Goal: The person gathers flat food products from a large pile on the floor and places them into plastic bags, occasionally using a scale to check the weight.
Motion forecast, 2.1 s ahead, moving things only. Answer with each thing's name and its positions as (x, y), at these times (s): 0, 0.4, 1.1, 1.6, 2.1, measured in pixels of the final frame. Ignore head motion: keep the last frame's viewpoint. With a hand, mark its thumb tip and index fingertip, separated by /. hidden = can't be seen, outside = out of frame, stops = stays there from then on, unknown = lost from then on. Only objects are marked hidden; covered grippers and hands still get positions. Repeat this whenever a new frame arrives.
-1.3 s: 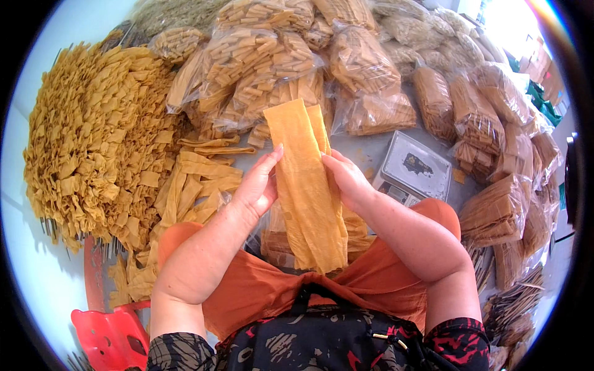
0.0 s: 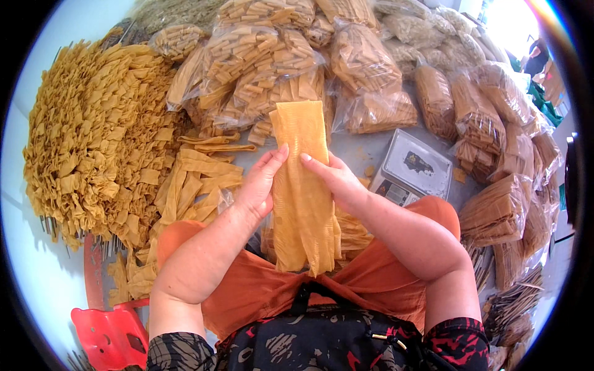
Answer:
stack of long yellow tofu skin sheets: (303, 185) (313, 179) (301, 154) (369, 171) (369, 215)
open clear plastic bag of tofu skin sheets: (288, 241) (288, 241) (288, 241) (308, 220) (304, 221)
left hand: (286, 148)/(293, 150) (294, 153)/(315, 155) (294, 145)/(297, 138) (333, 205)/(327, 190) (316, 209)/(320, 199)
right hand: (308, 154)/(302, 151) (319, 139)/(310, 138) (309, 173)/(310, 158) (378, 189)/(384, 170) (384, 220)/(380, 209)

